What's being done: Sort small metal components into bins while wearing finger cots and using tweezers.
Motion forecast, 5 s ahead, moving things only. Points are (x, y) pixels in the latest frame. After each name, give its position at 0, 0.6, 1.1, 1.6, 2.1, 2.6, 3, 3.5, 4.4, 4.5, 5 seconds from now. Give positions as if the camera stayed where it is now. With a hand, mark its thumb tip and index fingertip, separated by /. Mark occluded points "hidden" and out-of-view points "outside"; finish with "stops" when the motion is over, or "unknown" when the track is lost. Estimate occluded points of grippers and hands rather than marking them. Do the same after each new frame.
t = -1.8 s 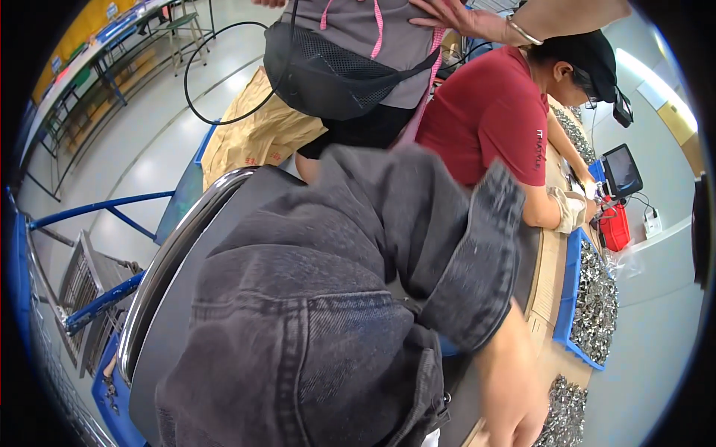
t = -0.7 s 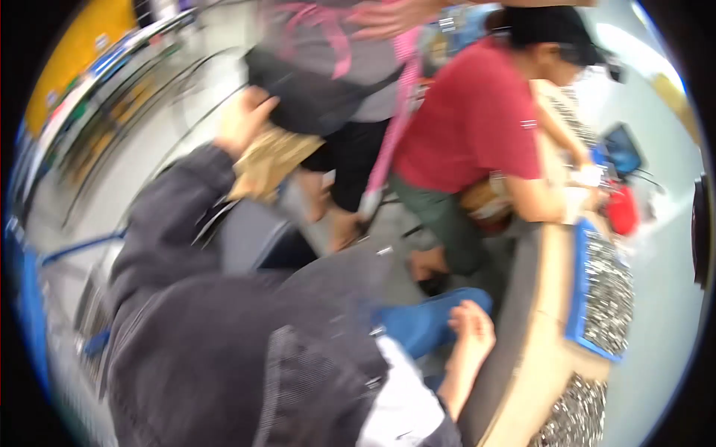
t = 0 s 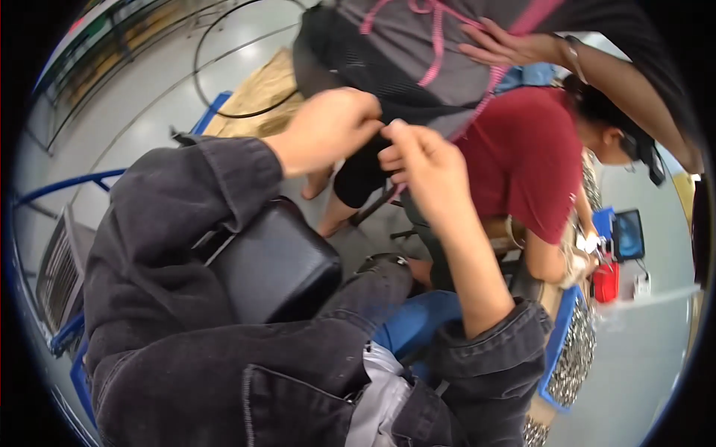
dark gray power bank: hidden hidden (345, 76) (340, 76) (365, 82) (368, 86) (336, 46) (326, 55) (360, 61) stops
left hand: (370, 122)/(359, 120) (350, 107)/(356, 100) (333, 72)/(339, 55) (324, 81)/(331, 66) (350, 95)/(346, 65) (350, 100)/(351, 63) (289, 53)/(312, 12) (277, 55)/(312, 14) (336, 12)/(328, 35) (334, 10)/(325, 36) outside/(323, 33)
right hand: (394, 133)/(386, 142) (394, 115)/(408, 130) (405, 105)/(423, 104) (384, 93)/(400, 90) (410, 89)/(413, 86) (435, 79)/(436, 77) (424, 78)/(427, 71) (363, 101)/(382, 60) (414, 66)/(385, 80) (417, 67)/(384, 85) (420, 68)/(385, 91)

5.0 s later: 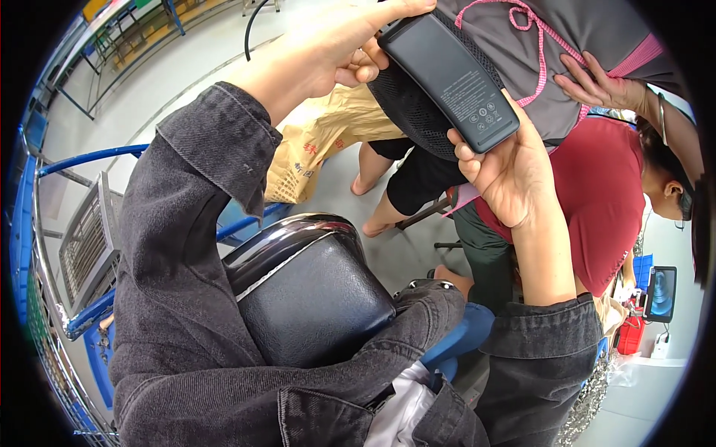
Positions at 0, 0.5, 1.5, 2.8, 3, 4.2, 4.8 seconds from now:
dark gray power bank: (450, 80) (456, 79) (453, 79) (420, 29) (420, 29) (479, 55) (465, 62)
left hand: outside/(405, 36) (400, 5)/(403, 31) (410, 34)/(440, 18) outside outside (487, 2)/(466, 5) (439, 39)/(441, 25)
right hand: (508, 96)/(466, 113) (477, 137)/(508, 87) (469, 139)/(504, 89) (496, 97)/(512, 85) (499, 99)/(510, 86) (487, 97)/(507, 59) (492, 104)/(510, 64)

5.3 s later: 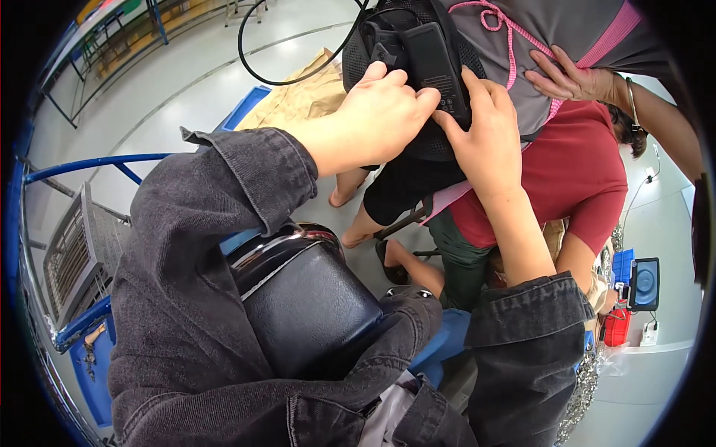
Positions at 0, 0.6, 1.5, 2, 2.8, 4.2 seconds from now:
dark gray power bank: (432, 67) (413, 72) hidden hidden hidden hidden
left hand: (401, 118)/(413, 105) (397, 111)/(405, 103) (421, 98)/(422, 94) (417, 95)/(416, 91) (406, 102)/(418, 93) (445, 121)/(463, 118)
right hand: (448, 114)/(467, 72) (436, 120)/(443, 77) (474, 152)/(482, 135) (473, 146)/(476, 140) (463, 138)/(461, 143) (469, 134)/(474, 117)

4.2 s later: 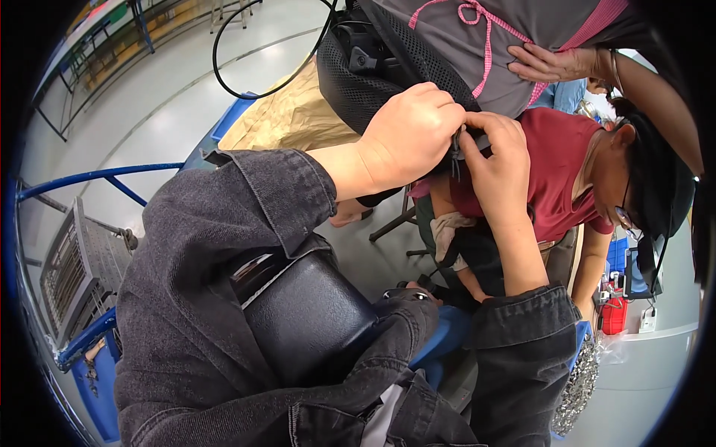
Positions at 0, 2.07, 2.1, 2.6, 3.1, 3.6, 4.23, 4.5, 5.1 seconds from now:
left hand: (443, 125)/(460, 121) (514, 322)/(535, 322) (507, 326)/(528, 325) (504, 307)/(528, 305) (506, 301)/(519, 307) (530, 293)/(530, 292) (516, 279)/(527, 283) (527, 280)/(533, 283) (481, 327)/(473, 317)
right hand: (466, 136)/(470, 121) (448, 320)/(440, 314) (448, 320)/(441, 314) (431, 321)/(428, 313) (433, 320)/(429, 314) (440, 319)/(434, 315) (428, 334)/(425, 323) (431, 332)/(428, 319) (448, 337)/(445, 333)

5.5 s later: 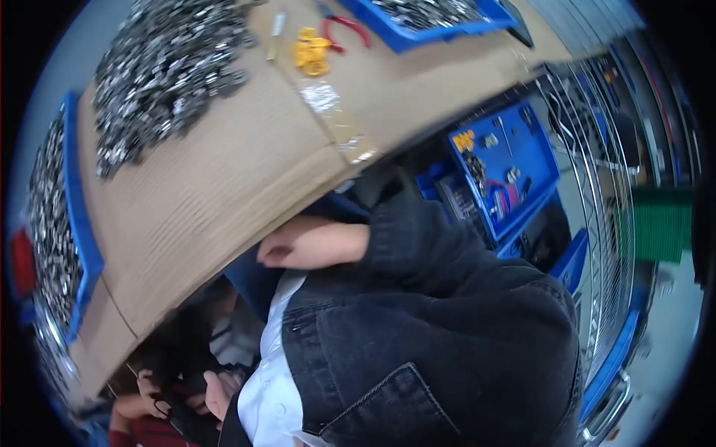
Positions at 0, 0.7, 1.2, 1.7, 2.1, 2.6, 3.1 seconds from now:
left hand: (201, 353)/(219, 379) (180, 273)/(204, 321) (167, 238)/(191, 291) (134, 230)/(160, 277) (136, 242)/(165, 289) (162, 268)/(177, 301) (191, 299)/(217, 323)
right hand: (271, 267)/(268, 267) (372, 189)/(369, 191) (437, 177)/(434, 175) (443, 184)/(442, 181) (381, 246)/(385, 249) (404, 275)/(402, 277) (392, 234)/(388, 231)

